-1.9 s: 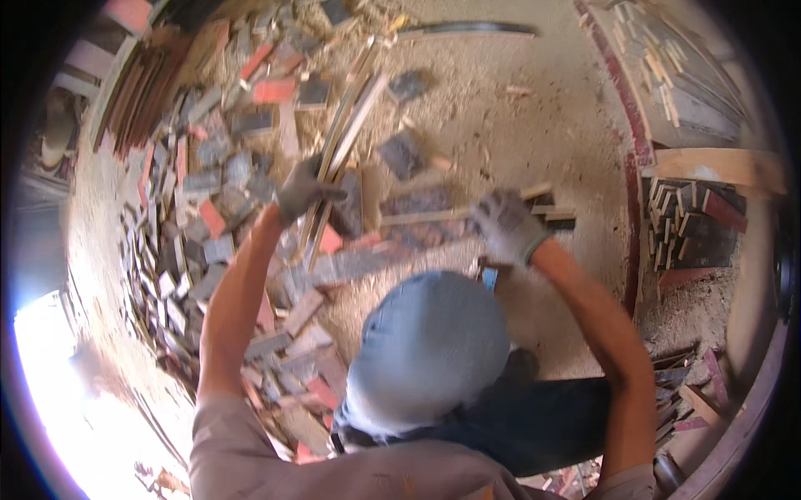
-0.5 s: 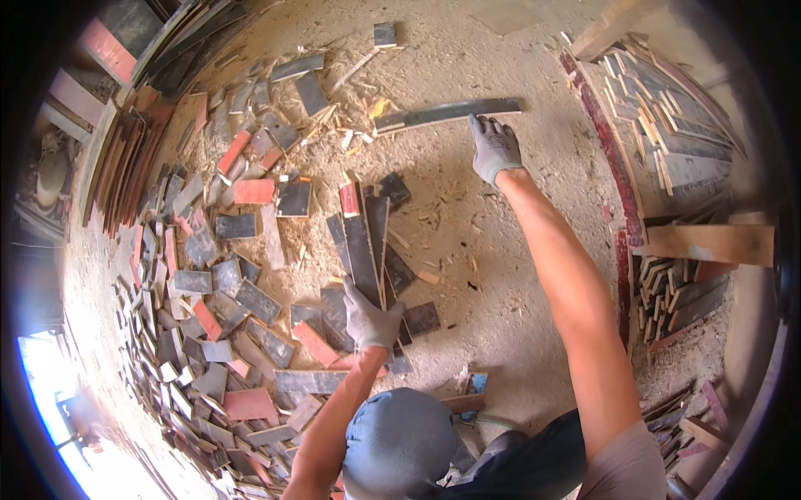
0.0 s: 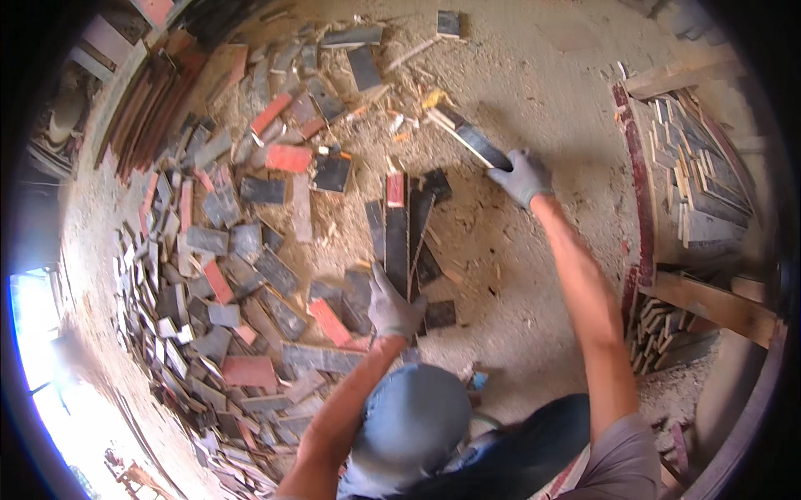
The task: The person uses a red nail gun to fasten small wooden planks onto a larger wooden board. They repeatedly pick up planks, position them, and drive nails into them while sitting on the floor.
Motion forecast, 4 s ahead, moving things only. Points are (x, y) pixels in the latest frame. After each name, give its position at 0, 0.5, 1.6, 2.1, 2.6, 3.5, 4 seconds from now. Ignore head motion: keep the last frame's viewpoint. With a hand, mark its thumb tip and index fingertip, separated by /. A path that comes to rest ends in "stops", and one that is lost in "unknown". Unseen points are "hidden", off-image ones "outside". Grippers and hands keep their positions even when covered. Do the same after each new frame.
bundle of thin wooden strips: (398, 250) (415, 272) (621, 463) (637, 452) (637, 452) hidden hidden
long dark wooden strip: (476, 141) (438, 262) (619, 469) hidden hidden hidden hidden
left hand: (422, 299)/(370, 265) (403, 269)/(394, 253) (616, 461)/(623, 443) (590, 443)/(615, 427) (539, 492)/(576, 464) outside unknown
right hand: (492, 175)/(509, 168) (411, 292)/(419, 269) (621, 451)/(622, 454) (605, 435)/(628, 436) (602, 437)/(615, 429) outside unknown

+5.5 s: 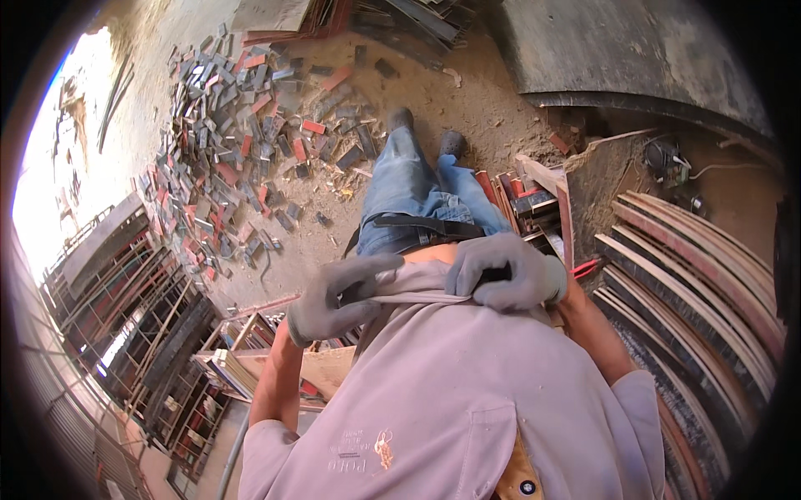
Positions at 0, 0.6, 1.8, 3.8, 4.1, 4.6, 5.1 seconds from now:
bundle of long black planks: hidden hidden hidden (398, 45) (393, 47) (384, 54) (389, 60)
left hand: (372, 302)/(394, 265) (403, 233)/(400, 231) (315, 125)/(320, 131) (413, 65)/(403, 69) (417, 56)/(402, 65) (404, 59)/(407, 56) (407, 65)/(403, 62)
right hand: (483, 296)/(468, 294) (456, 160)/(434, 139) (385, 112)/(385, 109) (441, 60)/(450, 45) (439, 57)/(439, 46) (413, 75)/(413, 66) (432, 40)/(423, 27)

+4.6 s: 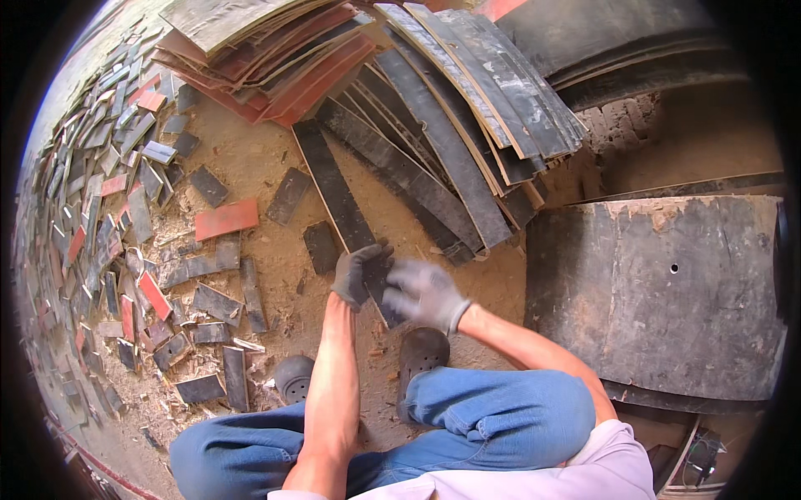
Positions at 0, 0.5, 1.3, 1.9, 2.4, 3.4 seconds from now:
bundle of long black planks: (345, 215) (347, 233) (335, 239) (280, 261) stops
long black plank: hidden hidden (395, 154) (400, 163) (328, 215) (289, 246)
wide grey plywood plank: (453, 72) (453, 72) (453, 72) (453, 72) (453, 72) (464, 98)
left hand: (378, 244)/(384, 240) (377, 260)/(370, 248) (362, 257)/(345, 251) (305, 269)/(283, 269) (303, 269)/(254, 273) (308, 276)/(249, 268)
right hand: (390, 301)/(392, 275) (441, 227)/(440, 194) (435, 216)/(440, 186) (426, 217)/(455, 186) (357, 272)/(364, 256) (463, 190)/(479, 153)

